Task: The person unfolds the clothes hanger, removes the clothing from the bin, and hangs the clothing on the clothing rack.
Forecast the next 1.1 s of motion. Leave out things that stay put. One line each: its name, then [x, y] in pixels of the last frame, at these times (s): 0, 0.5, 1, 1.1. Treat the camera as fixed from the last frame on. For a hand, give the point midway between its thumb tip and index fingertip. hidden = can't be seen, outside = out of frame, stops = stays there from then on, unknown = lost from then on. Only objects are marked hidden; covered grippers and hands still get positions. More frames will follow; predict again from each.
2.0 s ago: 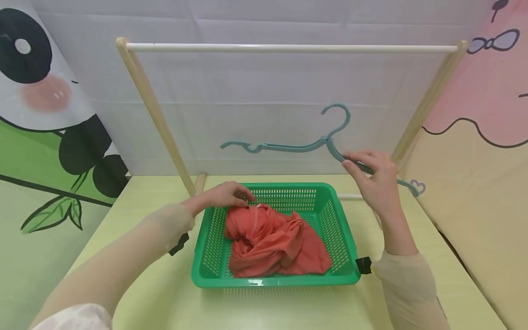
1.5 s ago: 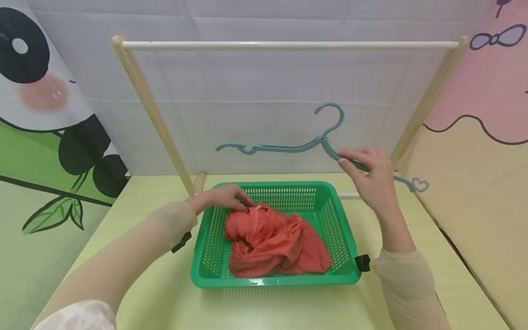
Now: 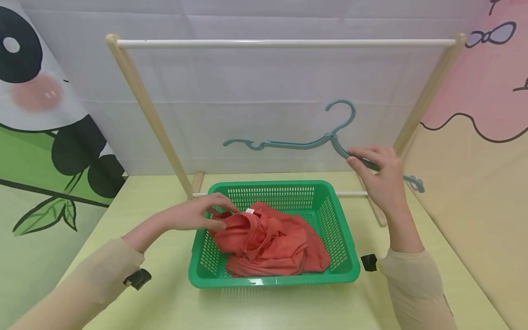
coral red T-shirt: [269, 241] [269, 241] [263, 237] [260, 235]
left hand: [226, 219] [208, 212] [204, 177] [203, 170]

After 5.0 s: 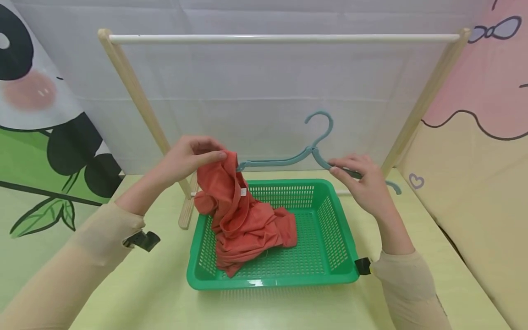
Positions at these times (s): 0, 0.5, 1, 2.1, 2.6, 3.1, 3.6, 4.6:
teal plastic clothes hanger: [312, 149] [297, 157] [294, 161] [287, 156] [282, 156] [281, 148] stops
left hand: [221, 156] [233, 157] [236, 142] [255, 161] [256, 161] [250, 161] [247, 161] [239, 165]
right hand: [323, 167] [309, 173] [306, 177] [300, 173] [295, 172] [293, 167] stops

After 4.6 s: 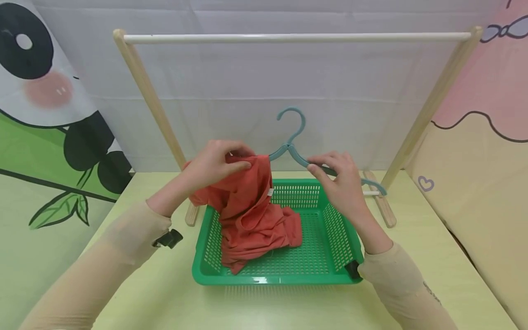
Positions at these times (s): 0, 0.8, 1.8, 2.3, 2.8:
teal plastic clothes hanger: [289, 146] [274, 122] [271, 108] [261, 99] [249, 98]
coral red T-shirt: [249, 210] [245, 204] [242, 200] [238, 197] [236, 195]
left hand: [246, 162] [235, 144] [232, 133] [224, 125] [214, 123]
right hand: [300, 165] [286, 164] [253, 203] [254, 218] [261, 221]

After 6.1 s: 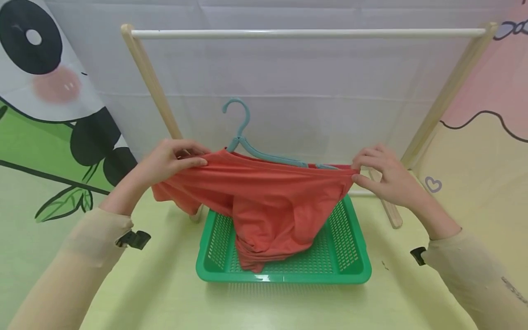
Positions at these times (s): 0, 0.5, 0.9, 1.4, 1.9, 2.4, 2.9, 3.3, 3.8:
teal plastic clothes hanger: [239, 139] [244, 142] [250, 136] [258, 136] [263, 131] [261, 126] [267, 127] [272, 125] [279, 123]
coral red T-shirt: [264, 204] [267, 204] [268, 202] [271, 199] [272, 197] [270, 194] [272, 194] [276, 192] [280, 191]
left hand: [202, 160] [208, 161] [213, 157] [220, 155] [224, 151] [224, 148] [227, 148] [225, 147] [224, 145]
right hand: [344, 178] [331, 167] [320, 159] [305, 152] [294, 147] [296, 146] [298, 155] [302, 151] [309, 146]

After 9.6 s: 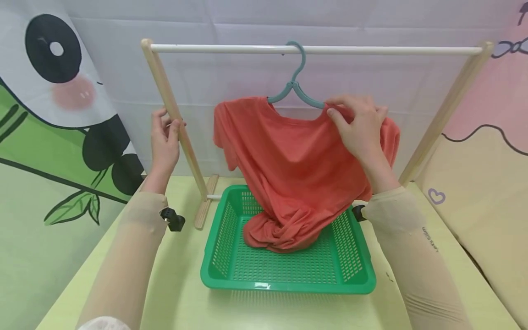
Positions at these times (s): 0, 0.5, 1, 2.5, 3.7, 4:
right hand: [319, 104] [316, 109] [316, 110] [273, 143] [257, 230] [261, 235]

